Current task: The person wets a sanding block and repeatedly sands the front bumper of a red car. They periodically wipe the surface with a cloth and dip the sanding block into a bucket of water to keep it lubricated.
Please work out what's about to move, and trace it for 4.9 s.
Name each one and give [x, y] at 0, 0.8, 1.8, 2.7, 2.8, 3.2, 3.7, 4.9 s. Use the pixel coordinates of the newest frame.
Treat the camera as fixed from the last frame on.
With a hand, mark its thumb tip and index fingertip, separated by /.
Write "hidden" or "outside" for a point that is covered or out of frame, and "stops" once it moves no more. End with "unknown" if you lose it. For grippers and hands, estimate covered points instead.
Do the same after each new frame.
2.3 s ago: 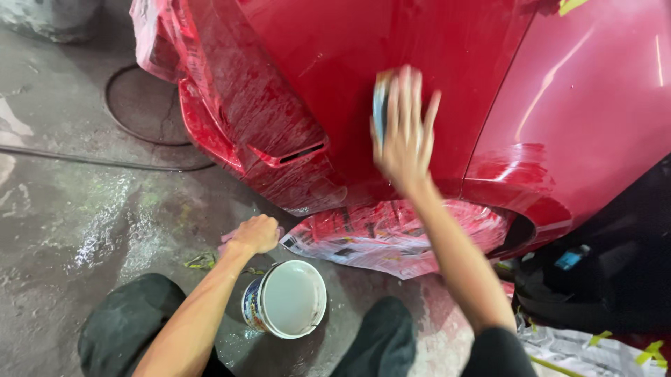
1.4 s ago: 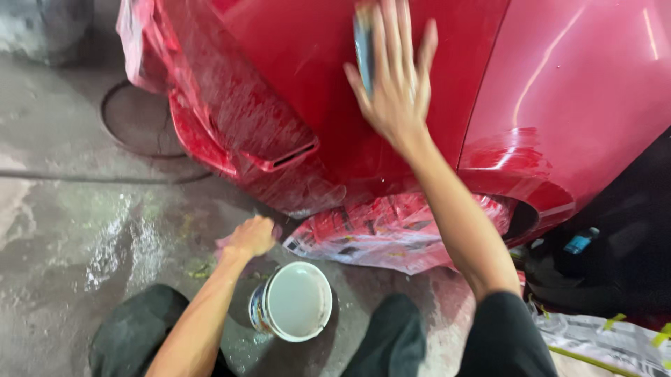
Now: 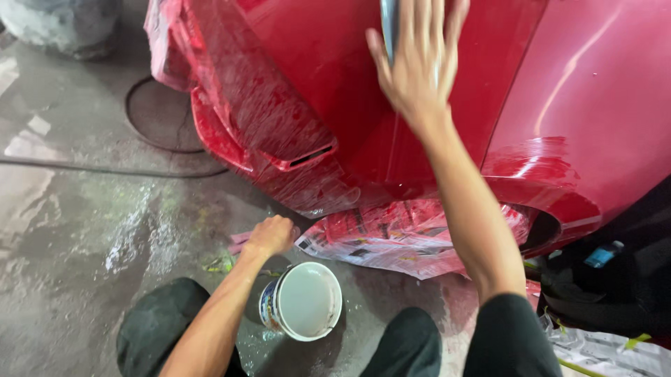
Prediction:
yellow sanding block with gray sandpaper: [394, 26] [420, 44] [464, 89] [452, 110] [452, 109] [468, 31] [478, 26] [489, 40]
purple cloth: [243, 242] [240, 239] [244, 246] [246, 257] [273, 265] [247, 248] [236, 249] [247, 246]
right hand: [378, 58]/[416, 12] [391, 72]/[440, 18] [425, 102]/[490, 60] [420, 111]/[487, 70] [411, 130]/[481, 94] [430, 62]/[502, 19] [451, 64]/[496, 24] [471, 48]/[510, 2]

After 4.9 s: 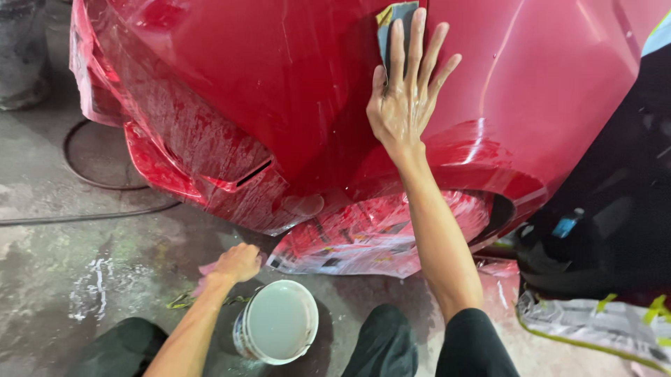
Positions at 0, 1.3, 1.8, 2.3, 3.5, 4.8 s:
yellow sanding block with gray sandpaper: [395, 38] [390, 26] [389, 94] [322, 119] [266, 153] [263, 142]
purple cloth: [210, 275] [206, 274] [204, 280] [196, 291] [193, 286] [201, 278]
right hand: [381, 47]/[404, 1] [377, 57]/[399, 21] [370, 116]/[401, 76] [316, 122]/[334, 74] [290, 178]/[282, 148] [281, 171]/[279, 137]

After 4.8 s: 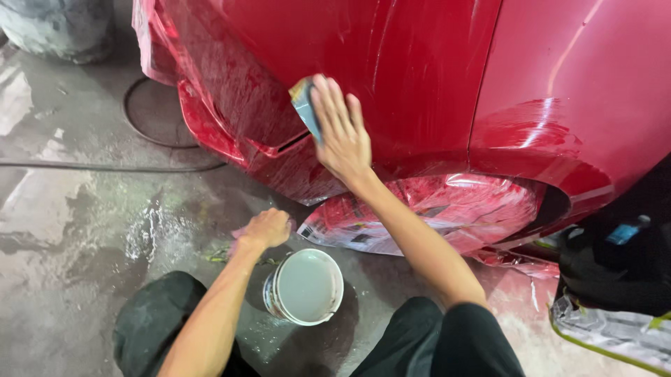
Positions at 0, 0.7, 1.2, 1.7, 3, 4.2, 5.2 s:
yellow sanding block with gray sandpaper: [309, 109] [420, 127] [414, 153] [396, 186] [324, 220] [418, 163] [446, 155]
purple cloth: [239, 237] [269, 215] [225, 239] [259, 257] [325, 270] [312, 278] [304, 274]
left hand: [289, 225]/[282, 225] [283, 221]/[271, 213] [277, 226]/[266, 221] [289, 229]/[281, 228] [326, 223]/[327, 218] [413, 181]/[433, 150] [445, 180]/[447, 134]
right hand: [324, 140]/[326, 104] [396, 152]/[431, 126] [393, 160]/[443, 148] [389, 199]/[402, 171] [331, 256]/[324, 257] [312, 266]/[312, 265] [305, 268]/[308, 263]

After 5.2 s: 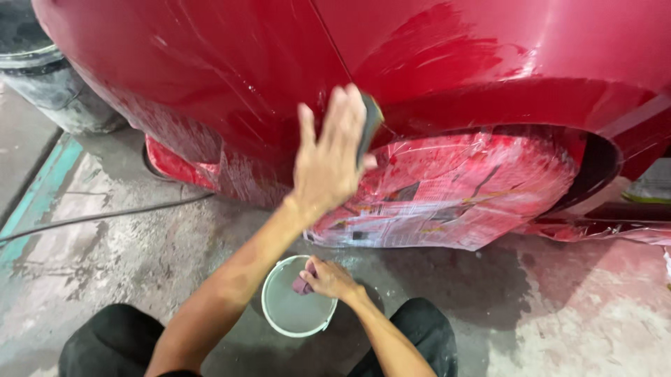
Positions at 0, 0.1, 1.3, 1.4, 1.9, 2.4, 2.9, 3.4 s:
yellow sanding block with gray sandpaper: [366, 124] [354, 105] [358, 92] [374, 131] [347, 61] [215, 215] [210, 208] [216, 212]
purple cloth: [304, 281] [304, 282] [304, 281] [303, 283] [309, 272] [291, 185] [250, 7] outside
left hand: [381, 154]/[355, 99] [376, 151]/[351, 98] [377, 140]/[349, 87] [381, 145]/[354, 90] [370, 103]/[334, 48] [218, 220]/[218, 206] [209, 210]/[213, 206] [216, 208]/[221, 203]
right hand: [302, 275]/[309, 269] [303, 276]/[310, 270] [302, 278]/[310, 270] [302, 277]/[309, 262] [301, 283]/[307, 262] [295, 176]/[306, 156] outside outside

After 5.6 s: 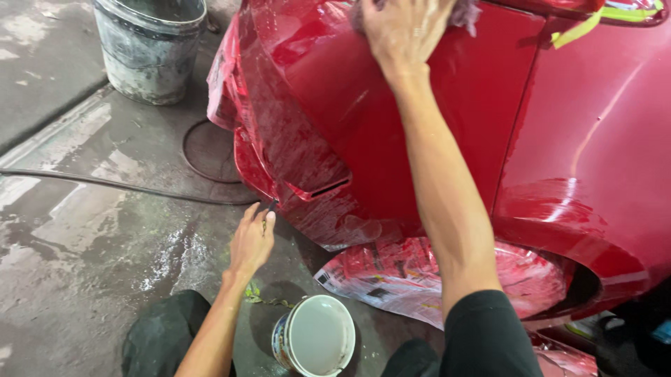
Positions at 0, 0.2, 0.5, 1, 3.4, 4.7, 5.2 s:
yellow sanding block with gray sandpaper: [268, 215] [266, 213] [273, 217] [289, 226] [290, 242] hidden hidden
purple cloth: hidden [377, 16] [341, 64] [401, 192] [475, 152] [353, 333] [362, 346]
left hand: [270, 215]/[267, 209] [269, 214]/[267, 210] [275, 216]/[273, 213] [292, 228]/[288, 223] [293, 243]/[287, 240] [299, 338]/[294, 333] [310, 337]/[309, 337]

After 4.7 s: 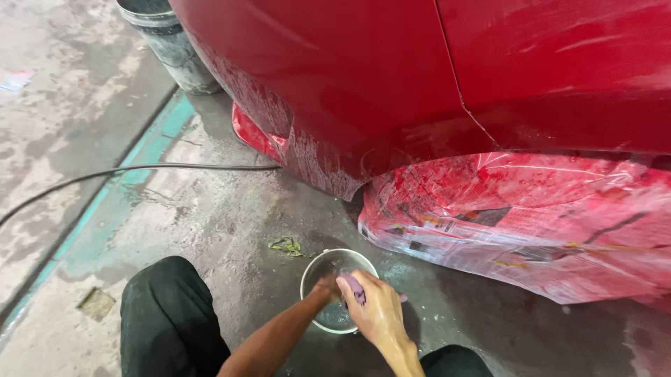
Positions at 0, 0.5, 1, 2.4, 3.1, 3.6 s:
yellow sanding block with gray sandpaper: hidden hidden hidden [348, 261] [341, 238] [348, 240]
purple cloth: [356, 288] [354, 303] [360, 283] [386, 276] [373, 270] [373, 272]
left hand: [354, 292]/[352, 286] [364, 291]/[365, 291] [361, 289]/[359, 285] [341, 263]/[342, 239] [334, 252]/[338, 237] [338, 254]/[341, 242]
right hand: [339, 281]/[351, 286] [336, 296]/[345, 292] [347, 277]/[352, 274] [367, 260]/[368, 255] [375, 236]/[362, 249] [365, 243]/[366, 244]

